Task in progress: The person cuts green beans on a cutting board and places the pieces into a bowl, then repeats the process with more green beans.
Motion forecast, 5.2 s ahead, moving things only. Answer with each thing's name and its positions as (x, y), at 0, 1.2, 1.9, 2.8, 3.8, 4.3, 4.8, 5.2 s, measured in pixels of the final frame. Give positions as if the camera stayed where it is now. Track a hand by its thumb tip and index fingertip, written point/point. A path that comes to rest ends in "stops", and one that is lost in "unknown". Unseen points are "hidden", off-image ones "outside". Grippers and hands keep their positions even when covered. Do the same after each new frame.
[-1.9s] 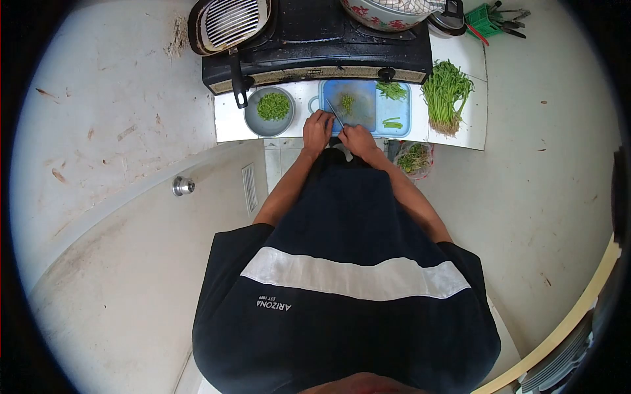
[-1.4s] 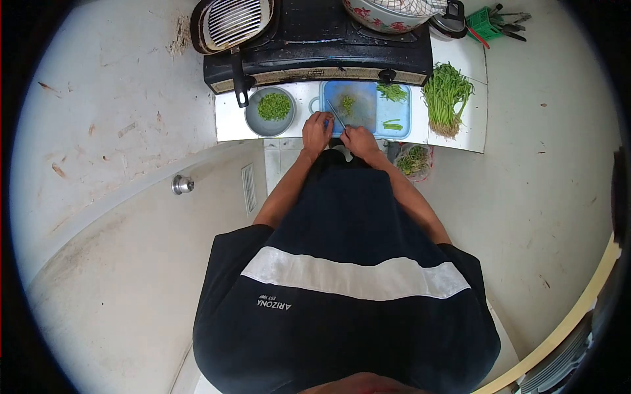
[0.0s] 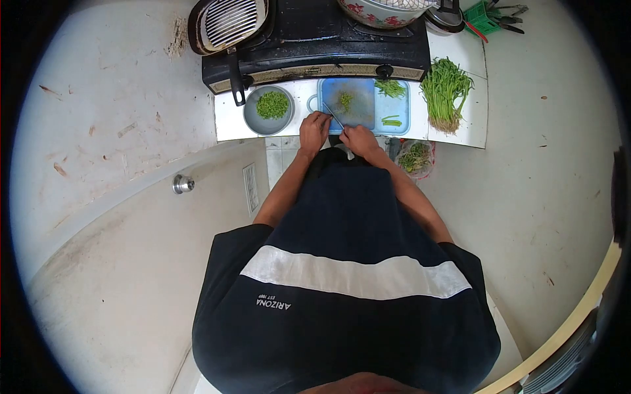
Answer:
kitchen knife with red handle: (336, 118) (356, 114) (367, 116) (365, 120) (359, 109) (363, 100) (386, 106) (427, 130)
left hand: (329, 120)/(329, 117) (351, 123)/(361, 108) (338, 113)/(340, 88) (335, 101)/(344, 98) (298, 96)/(322, 94) (339, 101)/(342, 96) (353, 109)/(347, 97) (387, 118)/(390, 110)
right hand: (341, 134)/(348, 134) (364, 128)/(374, 124) (368, 131)/(381, 136) (373, 135)/(384, 143) (371, 114)/(379, 108) (373, 107)/(379, 99) (397, 120)/(403, 115) (431, 143)/(433, 146)

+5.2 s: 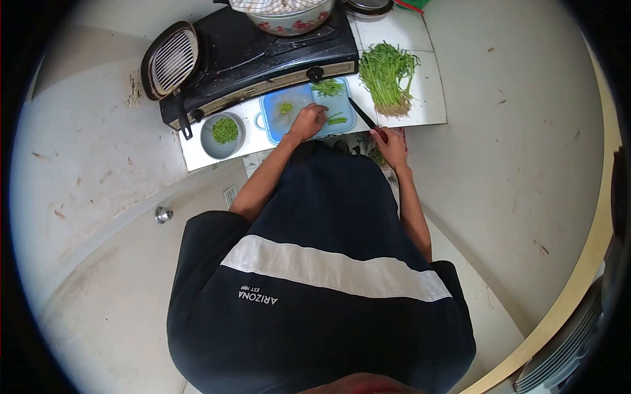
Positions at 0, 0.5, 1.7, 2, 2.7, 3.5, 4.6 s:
kitchen knife with red handle: (367, 119) (365, 134) (339, 136) (315, 139) (292, 135) (296, 131) (287, 124)
short green stalks: (334, 115) (339, 116) (300, 125) (283, 134) (279, 122) stops
left hand: (325, 118)/(327, 109) (335, 120)/(342, 113) (300, 130)/(299, 124) (282, 139)/(281, 133) (275, 126)/(277, 119) stops
right hand: (372, 131)/(378, 134) (373, 149)/(380, 154) (347, 147)/(352, 149) (323, 150)/(331, 148) (295, 148)/(305, 148) (301, 144)/(311, 144) (296, 135)/(306, 136)

